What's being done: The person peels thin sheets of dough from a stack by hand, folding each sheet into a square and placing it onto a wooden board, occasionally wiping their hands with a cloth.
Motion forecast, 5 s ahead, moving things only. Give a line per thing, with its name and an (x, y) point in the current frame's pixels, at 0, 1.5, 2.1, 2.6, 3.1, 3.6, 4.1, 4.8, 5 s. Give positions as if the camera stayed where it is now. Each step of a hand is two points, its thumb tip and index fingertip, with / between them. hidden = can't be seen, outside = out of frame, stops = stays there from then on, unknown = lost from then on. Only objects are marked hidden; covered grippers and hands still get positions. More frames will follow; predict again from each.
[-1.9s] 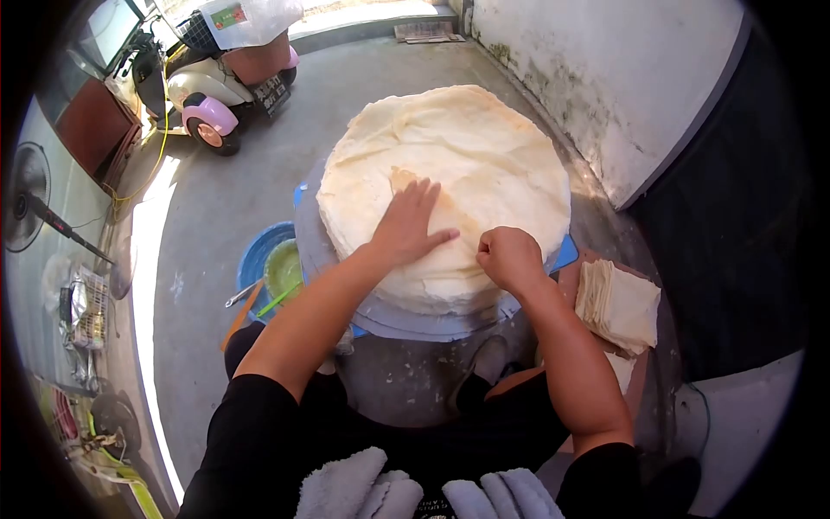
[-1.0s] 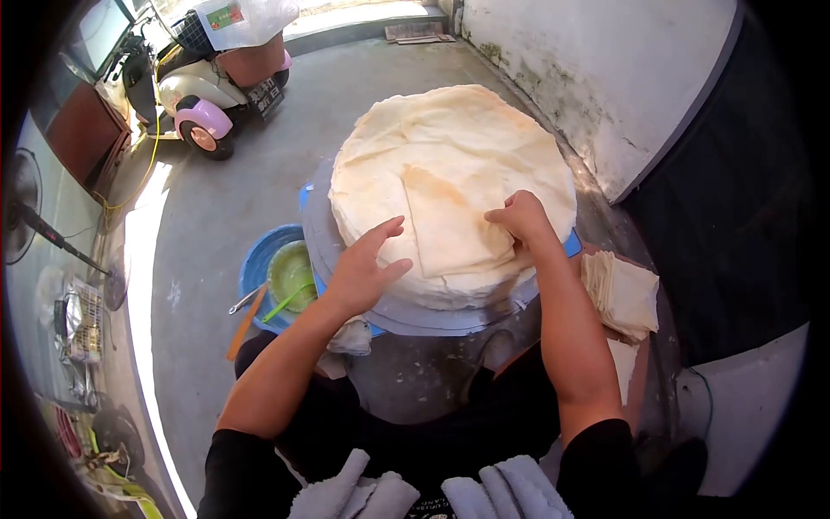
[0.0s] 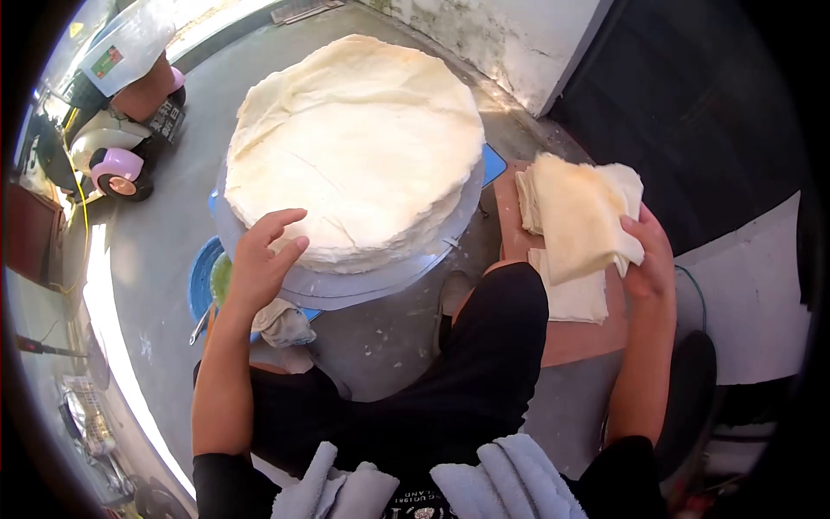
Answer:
thin pale dough sheet: (586, 217) (573, 262) stops
thin pale dough sheet: (357, 145) (357, 145) (339, 151) (345, 157) (349, 154) (341, 147) (340, 145) (328, 147) (323, 149)
left hand: (305, 240)/(303, 215) (298, 232)/(296, 211) (315, 273)/(313, 245) (306, 280)/(303, 249) (307, 278)/(304, 248) (306, 281)/(305, 250) (309, 268)/(304, 242) stops
right hand: (623, 217)/(609, 188) (573, 257)/(569, 256) (373, 64)/(375, 52) (377, 67)/(381, 64) (386, 74)/(397, 64) (394, 81)/(413, 77) (410, 104)/(415, 95) (365, 127)/(392, 100) (369, 148)/(386, 104)

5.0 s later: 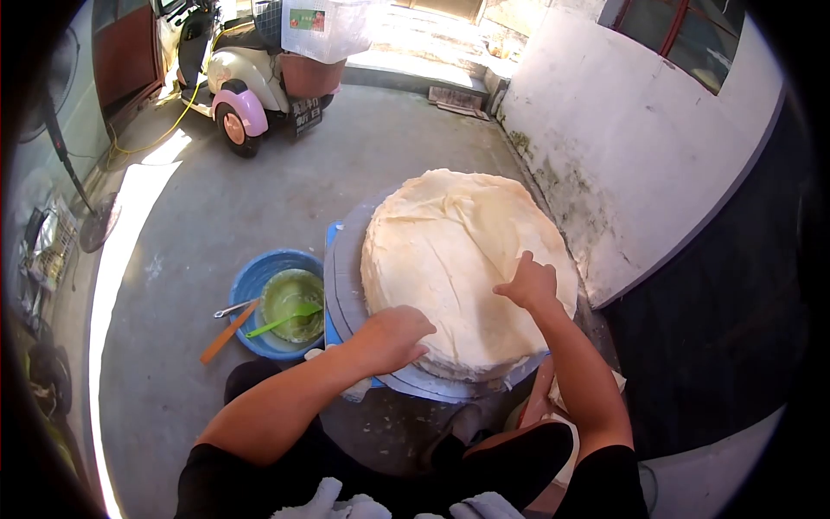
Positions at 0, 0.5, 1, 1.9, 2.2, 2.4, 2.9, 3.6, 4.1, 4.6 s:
thin pale dough sheet: (463, 266) (466, 273) (464, 315) (461, 322) (476, 329) (454, 318) (457, 308) (486, 320) (490, 320) (619, 284)
left hand: (424, 351)/(432, 331) (422, 324)/(425, 304) (423, 278)/(427, 240) (441, 278)/(445, 266) (411, 305)/(412, 289) (354, 388)/(354, 378) (363, 421)/(359, 411) (452, 281)/(456, 258) (455, 261)/(452, 253) (489, 33)/(483, 34)
right hand: (500, 290)/(526, 264) (524, 289)/(521, 289) (505, 381)/(506, 382) (488, 403)/(490, 399) (509, 384)/(511, 378) (514, 366)/(518, 364) (541, 316)/(540, 325) (509, 381)/(515, 381) (527, 380)/(526, 373) (725, 285)/(714, 282)

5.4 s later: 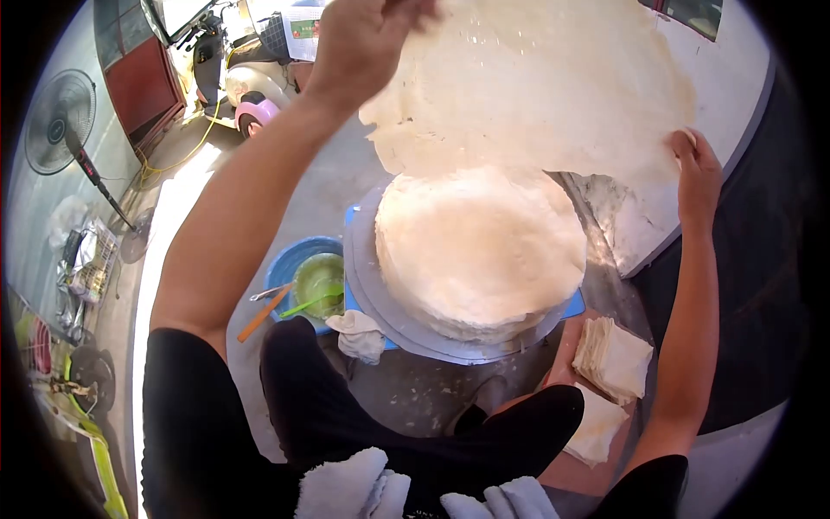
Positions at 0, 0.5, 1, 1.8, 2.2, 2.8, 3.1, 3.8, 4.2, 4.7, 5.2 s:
thin pale dough sheet: (532, 78) (481, 268) (505, 230) (498, 246) (479, 247) (488, 239) (493, 246) (483, 240) (466, 236) (466, 239) (480, 246)
left hand: (429, 0)/outside (428, 357)/(442, 350) (501, 142)/(503, 135) (419, 241)/(413, 204) (412, 230)/(415, 208) (448, 249)/(461, 216) (437, 273)/(436, 232) (534, 320)/(531, 285) (518, 302)/(514, 291) (510, 304)/(502, 287) (393, 367)/(388, 345)
right hand: (678, 134)/(672, 132) (591, 312)/(587, 302) (592, 311)/(592, 313) (600, 248)/(601, 239) (537, 232)/(542, 225) (534, 232)/(539, 212) (536, 302)/(541, 273) (555, 235)/(554, 235) (480, 244)/(483, 250) (513, 246)/(526, 229) (530, 233)/(539, 221)

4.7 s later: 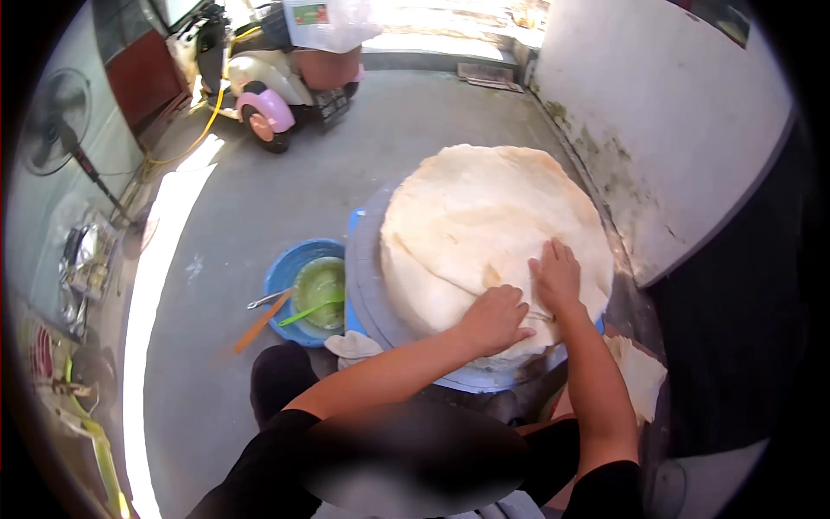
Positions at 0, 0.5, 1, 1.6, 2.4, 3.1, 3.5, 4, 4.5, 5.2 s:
thin pale dough sheet: (482, 256) (496, 260) (483, 260) (482, 266) (486, 265) (527, 276) (544, 272) (522, 272) (525, 267) (538, 262)
left hand: (529, 333)/(520, 313) (396, 397)/(391, 375) (419, 339)/(413, 317) (401, 247)/(391, 258) (415, 248)/(405, 262) (530, 260)/(526, 256) (537, 289)/(537, 277) (538, 265)/(524, 222) (541, 315)/(545, 269) (470, 357)/(490, 339)
right hand: (534, 264)/(550, 244) (553, 248)/(563, 235) (550, 252)/(566, 236) (539, 270)/(558, 249) (467, 313)/(484, 274) (457, 323)/(481, 288) (500, 328)/(503, 321) (545, 294)/(545, 294) (552, 283)/(570, 277) (560, 275)/(560, 262)

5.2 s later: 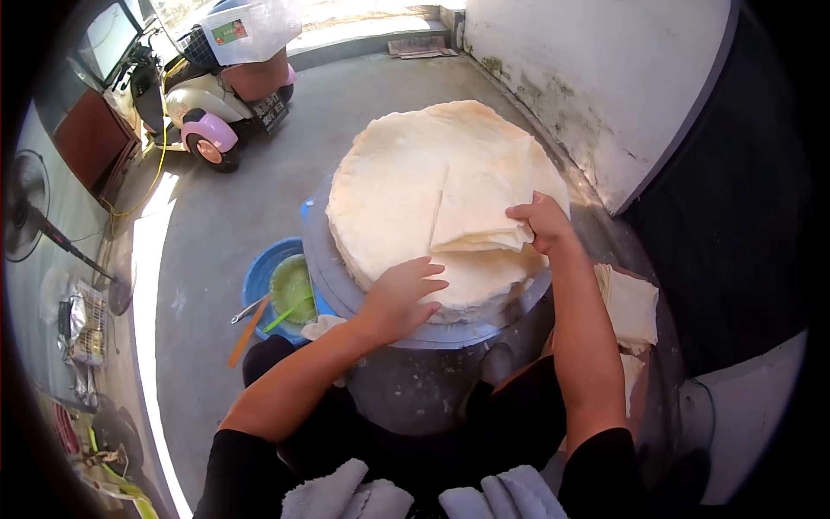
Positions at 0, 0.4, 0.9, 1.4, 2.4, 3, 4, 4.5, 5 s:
thin pale dough sheet: (484, 204) (667, 319) (614, 375) (610, 378) (592, 357) stops
left hand: (433, 310)/(446, 287) (438, 314)/(453, 296) (439, 309)/(454, 294) (434, 310)/(447, 295) (419, 321)/(427, 302) (405, 319)/(411, 301) (399, 331)/(406, 310) stops
right hand: (510, 211)/(509, 200) (681, 337)/(681, 316) (600, 391)/(605, 387) (588, 394)/(586, 392) (625, 299)/(629, 289) (544, 155)/(547, 150) (548, 161)/(548, 157) stops

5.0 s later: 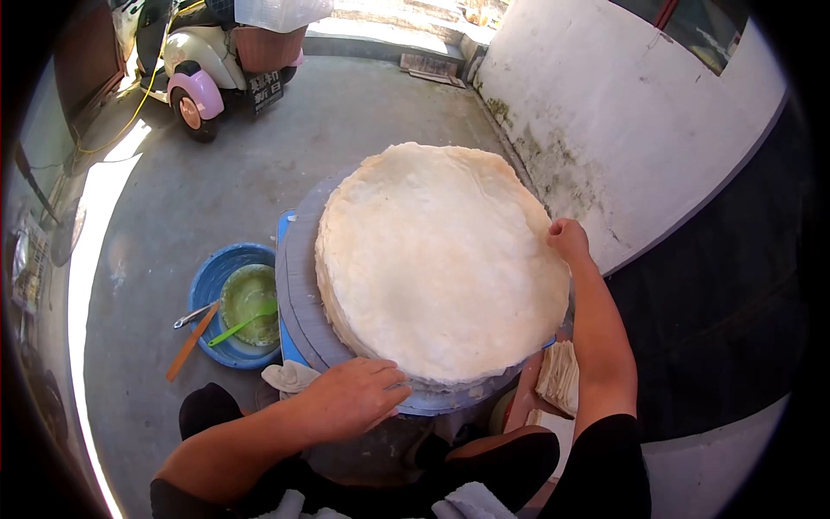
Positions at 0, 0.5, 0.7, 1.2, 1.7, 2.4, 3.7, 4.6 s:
thin pale dough sheet: (444, 261) (444, 261) (443, 262) (440, 262) (371, 269) (419, 337) (453, 237) (467, 268)
left hand: (394, 414)/(405, 392) (391, 414)/(403, 392) (390, 415)/(402, 394) (392, 406)/(406, 384) (342, 285)/(325, 236) (316, 328)/(306, 299) (95, 104)/(131, 43) (302, 247)/(286, 232)
right hand: (550, 238)/(553, 235) (549, 246)/(555, 247) (548, 251)/(552, 249) (511, 253)/(506, 243) (427, 422)/(396, 396) (544, 421)/(524, 410) (737, 276)/(725, 259) (654, 308)/(654, 291)

